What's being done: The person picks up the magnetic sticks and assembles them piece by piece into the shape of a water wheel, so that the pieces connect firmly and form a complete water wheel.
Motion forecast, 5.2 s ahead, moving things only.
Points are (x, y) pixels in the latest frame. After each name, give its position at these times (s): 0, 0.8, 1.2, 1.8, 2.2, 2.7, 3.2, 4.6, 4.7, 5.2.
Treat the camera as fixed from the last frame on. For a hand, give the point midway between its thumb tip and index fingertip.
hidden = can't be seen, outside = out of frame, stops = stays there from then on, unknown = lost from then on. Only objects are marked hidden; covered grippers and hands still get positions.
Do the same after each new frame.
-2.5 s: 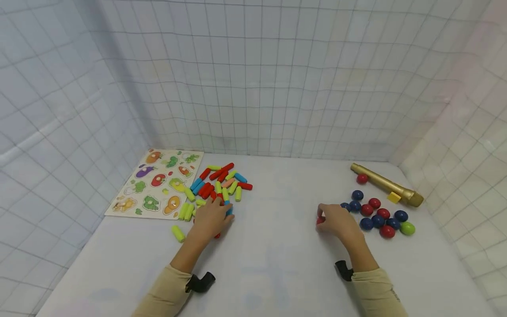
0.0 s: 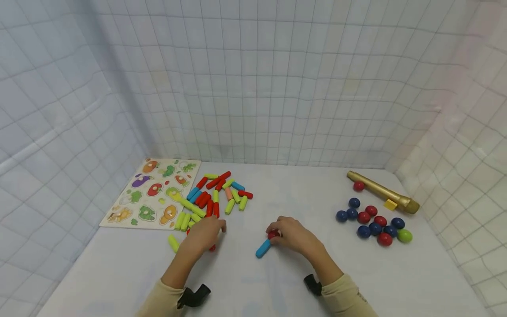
blue magnetic stick: (263, 248) (270, 251) (273, 251) (271, 254) (268, 256) (270, 256) (275, 254) (281, 253) stops
lime green magnetic stick: hidden hidden (220, 226) (249, 242) (256, 241) (255, 245) (259, 244) (263, 258) stops
red magnetic stick: (212, 247) (212, 247) (212, 247) (212, 247) (212, 247) (212, 247) (211, 250) (253, 246) stops
left hand: (217, 237) (210, 234) (213, 226) (241, 244) (247, 244) (237, 247) (200, 249) (246, 247) (246, 247) (239, 247)

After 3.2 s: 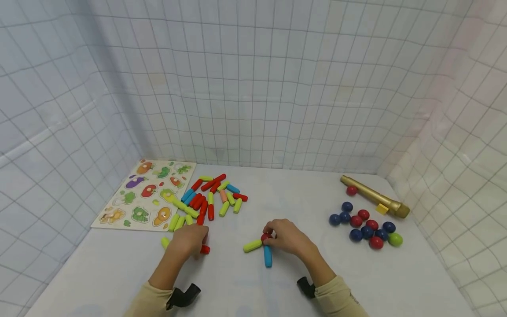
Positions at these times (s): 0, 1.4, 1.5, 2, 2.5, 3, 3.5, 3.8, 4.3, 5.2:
lime green magnetic stick: (253, 246) (257, 260) (256, 260) (256, 261) (259, 260) (261, 260) (266, 259) (269, 259) stops
red magnetic stick: (204, 249) (245, 246) (246, 246) (247, 247) (248, 249) (248, 251) (251, 255) (253, 258) (254, 259) (256, 261)
red magnetic stick: (180, 243) (180, 243) (180, 243) (180, 243) (187, 248) (193, 241) (205, 238) (226, 237) (245, 243) (245, 246)
left hand: (194, 250) (239, 249) (239, 249) (232, 249) (185, 241) (183, 239) (196, 240) (220, 241) (238, 245) (223, 240)

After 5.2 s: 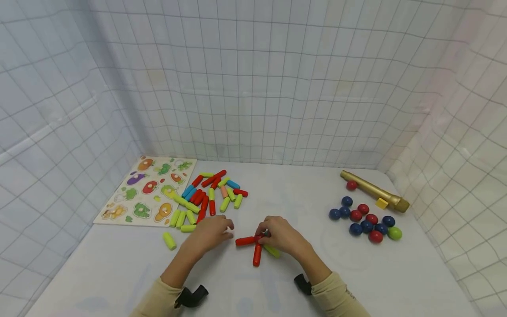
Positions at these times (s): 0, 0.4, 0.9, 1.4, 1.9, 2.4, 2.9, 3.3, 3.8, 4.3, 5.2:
blue magnetic stick: hidden hidden hidden hidden hidden (264, 218) (259, 221) (252, 225) stops
red magnetic stick: (257, 254) (262, 255) (264, 254) (265, 253) (265, 253) (266, 252) (270, 249) hidden hidden hidden hidden
red magnetic stick: (246, 240) (247, 246) (248, 248) (248, 249) (248, 249) (249, 250) (253, 251) (261, 252) stops
lime green magnetic stick: (189, 228) (195, 228) (197, 228) (218, 229) (242, 233) (246, 236) (244, 239) (248, 245) stops
red magnetic stick: (201, 216) (201, 216) (201, 216) (201, 216) (201, 216) (201, 216) (201, 216) (201, 216) (203, 221) (217, 226) (243, 234)
left hand: (224, 235) (185, 227) (188, 229) (209, 231) (233, 235) (237, 237) (199, 220) (194, 221) (200, 224) (201, 219) (233, 237)

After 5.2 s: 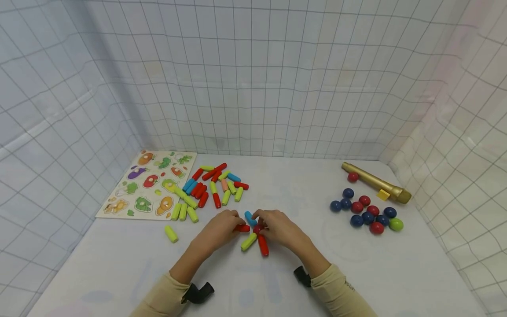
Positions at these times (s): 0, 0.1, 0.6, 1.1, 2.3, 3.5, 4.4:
blue magnetic stick: (250, 219) (250, 219) (251, 218) (258, 215) (270, 221) (271, 223) (266, 219)
lime green magnetic stick: hidden hidden (268, 219) (273, 224) (270, 237) (270, 240) (272, 233)
red magnetic stick: hidden hidden (273, 233) (271, 240) (255, 246) (255, 247) (263, 246)
lime green magnetic stick: (249, 242) (249, 242) (247, 240) (250, 235) hidden (243, 216) hidden
red magnetic stick: (243, 228) (244, 229) (247, 228) hidden (256, 211) (258, 213) (247, 213)
dark blue magnetic ball: (335, 206) (335, 206) (335, 206) (335, 206) (296, 210) (282, 216) (271, 208)
left hand: (234, 231) (235, 231) (238, 230) (246, 228) (253, 235) stops
right hand: (247, 227) (247, 227) (265, 218) (339, 204) (288, 211) (274, 217) (329, 202)

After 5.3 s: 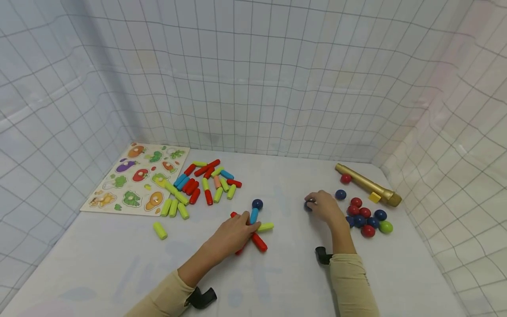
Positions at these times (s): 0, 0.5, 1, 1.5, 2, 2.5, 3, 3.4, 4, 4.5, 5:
blue magnetic stick: (253, 216) (252, 215) (251, 216) (250, 214) (243, 213) (241, 213) (236, 214) (237, 213) (237, 213) (236, 214) hidden
lime green magnetic stick: (265, 227) (265, 225) (264, 226) (264, 224) (261, 221) (260, 220) (252, 216) stops
red magnetic stick: (259, 242) (261, 242) (262, 241) (262, 239) (264, 235) (265, 234) (262, 225) stops
red magnetic stick: (240, 251) (243, 249) (244, 249) (246, 247) (252, 248) (253, 248) (258, 243) stops
dark blue magnetic ball: (257, 204) (253, 204) (252, 204) (250, 203) (240, 206) (237, 207) (231, 208) stops
dark blue magnetic ball: (308, 206) (294, 210) (278, 218) (276, 219) (270, 211) (267, 209) (256, 204) stops
dark blue magnetic ball: (350, 221) (350, 221) (350, 221) (350, 221) (350, 221) (346, 225) (307, 215) (284, 216) (277, 222) stops
dark blue magnetic ball: (341, 195) (341, 195) (341, 195) (341, 195) (341, 195) (341, 195) (341, 195) (341, 195) (341, 195) (339, 194) (331, 201)
right hand: (300, 202) (284, 211) (268, 219) (274, 211) (329, 209) (333, 219) (296, 213) (274, 216) (268, 218) (326, 195) (318, 202)

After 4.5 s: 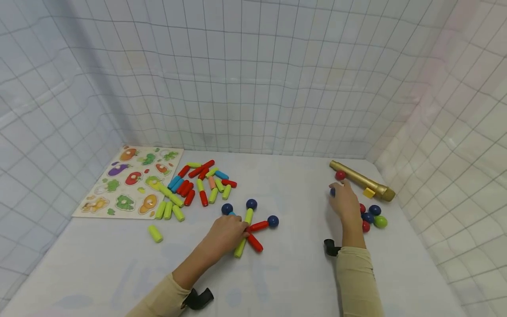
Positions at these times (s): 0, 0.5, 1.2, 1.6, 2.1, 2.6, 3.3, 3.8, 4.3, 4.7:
lime green magnetic stick: (249, 217) (247, 216) (238, 215) (236, 214) (235, 213) hidden hidden hidden hidden hidden
red magnetic stick: (258, 226) (259, 228) (254, 221) (252, 220) (252, 218) (251, 219) (237, 216) hidden hidden hidden
red magnetic stick: (255, 243) (255, 244) (260, 236) (259, 234) (260, 234) (260, 234) (254, 224) (252, 222) stops
lime green magnetic stick: (239, 248) (241, 250) (250, 248) (252, 247) (252, 247) (254, 248) (260, 237) stops
red magnetic stick: hidden hidden (236, 250) (238, 249) (238, 248) (241, 250) (253, 248) (255, 244) stops
dark blue magnetic ball: (227, 209) (225, 211) (216, 220) (214, 222) (213, 222) (210, 228) hidden hidden hidden hidden
dark blue magnetic ball: (251, 204) (249, 206) (234, 207) (231, 207) (231, 207) (228, 210) (210, 228) (209, 230) stops
dark blue magnetic ball: (273, 221) (272, 221) (261, 210) (259, 208) (258, 207) (255, 208) (233, 209) (230, 209) stops
dark blue magnetic ball: (334, 191) (326, 198) (280, 227) (275, 235) (276, 235) (276, 234) (264, 213) (260, 210) stops
red magnetic ball: (347, 207) (347, 207) (347, 207) (347, 207) hidden hidden (309, 214) (280, 228) (277, 230) (274, 231)
right hand: (321, 192) (314, 200) (270, 228) (269, 236) (317, 200) (330, 203) (299, 217) (270, 231) (267, 232) (266, 229)

